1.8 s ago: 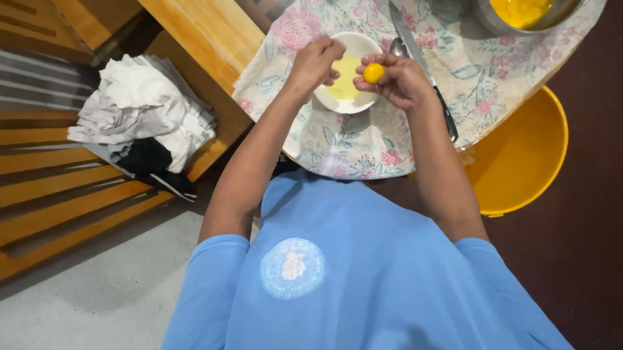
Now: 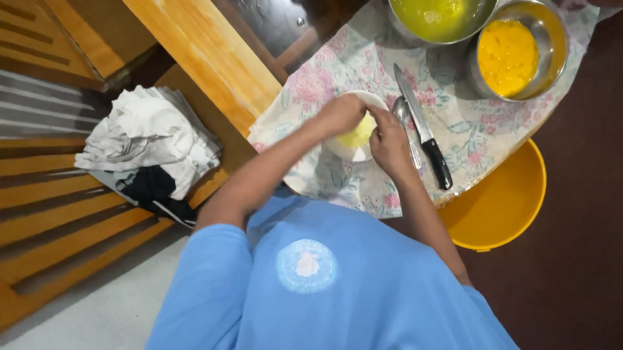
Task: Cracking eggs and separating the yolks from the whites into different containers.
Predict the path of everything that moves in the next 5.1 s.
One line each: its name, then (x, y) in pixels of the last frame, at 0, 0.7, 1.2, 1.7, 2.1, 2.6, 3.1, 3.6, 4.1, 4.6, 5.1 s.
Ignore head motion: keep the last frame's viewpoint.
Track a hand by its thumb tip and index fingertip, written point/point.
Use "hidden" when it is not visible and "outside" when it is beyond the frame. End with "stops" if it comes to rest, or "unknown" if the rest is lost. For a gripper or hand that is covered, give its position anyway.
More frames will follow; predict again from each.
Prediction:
black-handled knife: (423, 129) (423, 129) (417, 128) (420, 136) (425, 131) (399, 127) (433, 130) (430, 135) stops
white egg: hidden hidden hidden hidden (372, 83) (373, 118) (370, 124) (371, 128) (369, 128) (370, 124) (369, 122)
right hand: (379, 131)/(367, 106) (415, 159)/(414, 145) (423, 159)/(425, 143) (427, 169)/(437, 156) (427, 156)/(435, 155) (405, 162)/(412, 158) (437, 150)/(447, 137) (372, 137)/(372, 119) (368, 134)/(366, 124) (378, 127)/(380, 122) (404, 119)/(413, 108)

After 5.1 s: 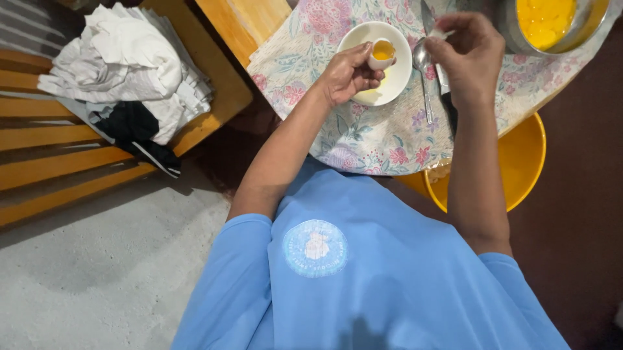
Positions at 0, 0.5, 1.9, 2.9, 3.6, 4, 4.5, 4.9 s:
white egg: (382, 54) (372, 51) (383, 36) (402, 41) hidden hidden hidden hidden
egg yolk: (384, 51) (372, 47) (380, 63) (381, 70) (385, 70) (374, 63) (368, 58) (378, 64)
left hand: (372, 47)/(382, 47) (361, 39)/(374, 44) (389, 35)/(386, 19) (408, 48)/(408, 26) (383, 23)/(380, 30) (380, 36)/(388, 48) (376, 31)/(383, 48) (392, 46)/(395, 57)
right hand: (427, 39)/(441, 24) (486, 85)/(507, 68) (382, 75)/(381, 51) (391, 62)/(380, 53) (388, 85)/(385, 60) (399, 72)/(384, 52) (438, 43)/(424, 21) (381, 73)/(378, 52)

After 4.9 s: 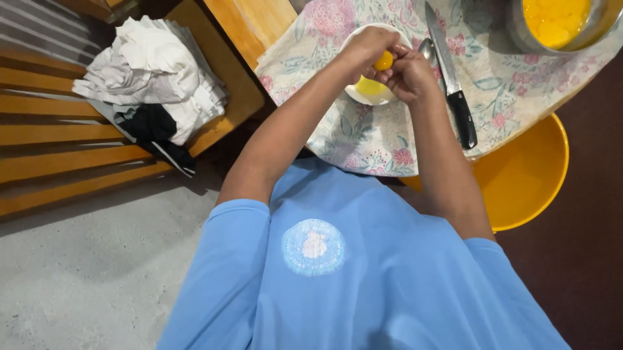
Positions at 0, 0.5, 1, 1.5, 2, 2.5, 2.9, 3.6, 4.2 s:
egg yolk: (383, 60) (383, 54) (380, 56) (390, 55) (377, 56) (388, 61) (380, 59) (409, 56) (441, 42)
left hand: (395, 41)/(398, 52) (384, 30)/(394, 37) (393, 33)/(398, 46) (382, 32)/(387, 39) (381, 33)/(390, 44) (385, 21)/(385, 37) (383, 33)/(393, 45) (379, 13)/(385, 23) (372, 41)/(374, 45)
right hand: (387, 70)/(384, 49) (393, 58)/(382, 41) (400, 63)/(391, 38) (392, 65)/(383, 43) (422, 43)/(409, 18) (389, 70)/(384, 47) (414, 54)/(396, 30) (410, 68)/(403, 44) (444, 54)/(441, 32)

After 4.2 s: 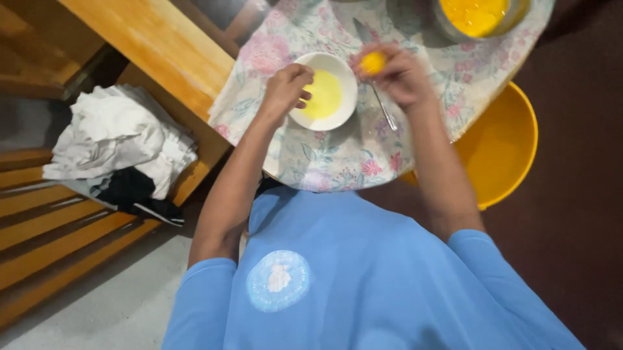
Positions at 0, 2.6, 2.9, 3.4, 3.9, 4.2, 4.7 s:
small white bowl: (320, 91) outside outside outside (336, 110) stops
black-handled knife: (375, 49) (375, 49) (375, 49) (375, 49) (375, 49) (404, 86) (410, 89)
white egg: hidden hidden outside (310, 28) (328, 79) (335, 92) (343, 98)
right hand: (378, 73)/(369, 55) outside outside outside (356, 105)/(358, 101) (407, 112)/(410, 107) (426, 116)/(428, 107)

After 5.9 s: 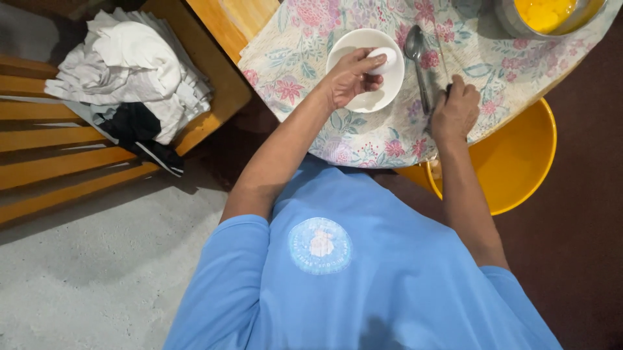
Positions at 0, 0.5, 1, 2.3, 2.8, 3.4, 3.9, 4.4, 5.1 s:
white egg: (383, 60) (379, 63) (374, 64) (377, 64) (378, 66) (377, 67) (377, 64) (377, 63) (370, 54)
egg yolk: hidden hidden hidden hidden (381, 69) (380, 70) (380, 65) (381, 63) (374, 52)
left hand: (384, 58)/(386, 51) (383, 63)/(383, 54) (374, 60)/(380, 53) (370, 57)/(380, 49) (371, 58)/(381, 51) (370, 60)/(382, 55) (374, 56)/(379, 51) (371, 55)/(378, 51) (365, 48)/(371, 44)
right hand: (443, 90)/(454, 75) (383, 71)/(385, 53) (378, 67)/(374, 57) (379, 66)/(379, 58) (382, 71)/(381, 59) (383, 70)/(381, 59) (377, 68)/(380, 57) (388, 66)/(385, 56) (444, 19)/(429, 27)

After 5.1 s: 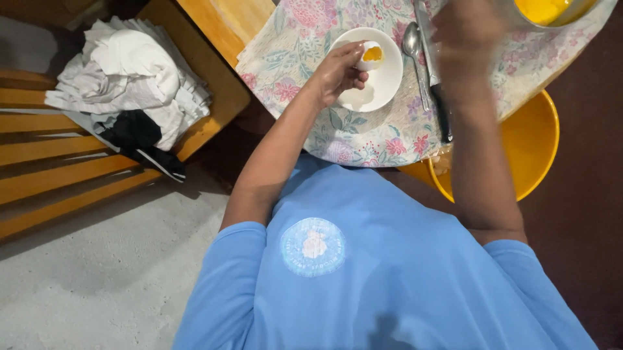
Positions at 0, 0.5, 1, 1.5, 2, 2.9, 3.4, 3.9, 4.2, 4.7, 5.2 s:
white egg: (368, 55) (365, 55) (361, 52) (375, 52) (375, 47) (343, 51) (348, 47) (574, 132) hidden hidden hidden
egg yolk: (372, 53) (368, 54) (365, 51) (380, 58) (376, 63) (380, 68) (378, 69) (370, 70) (376, 68) (366, 62) (367, 56)
left hand: (362, 50)/(368, 45) (360, 48)/(366, 46) (357, 46)/(365, 43) (376, 44)/(384, 41) (379, 48)/(380, 31) (347, 59)/(344, 33) (345, 59)/(351, 30) (595, 108)/outside (408, 6)/(397, 22) (369, 32)/(377, 46) (376, 29)/(384, 48)
right hand: (441, 18)/(426, 27) (601, 77)/(589, 78) (557, 131)/(589, 113) (384, 68)/(380, 47) (375, 74)/(376, 48) (378, 79)/(372, 55) (377, 81)/(371, 55) (368, 78)/(363, 58) (375, 81)/(372, 59) (385, 67)/(370, 50) (420, 4)/(410, 23)

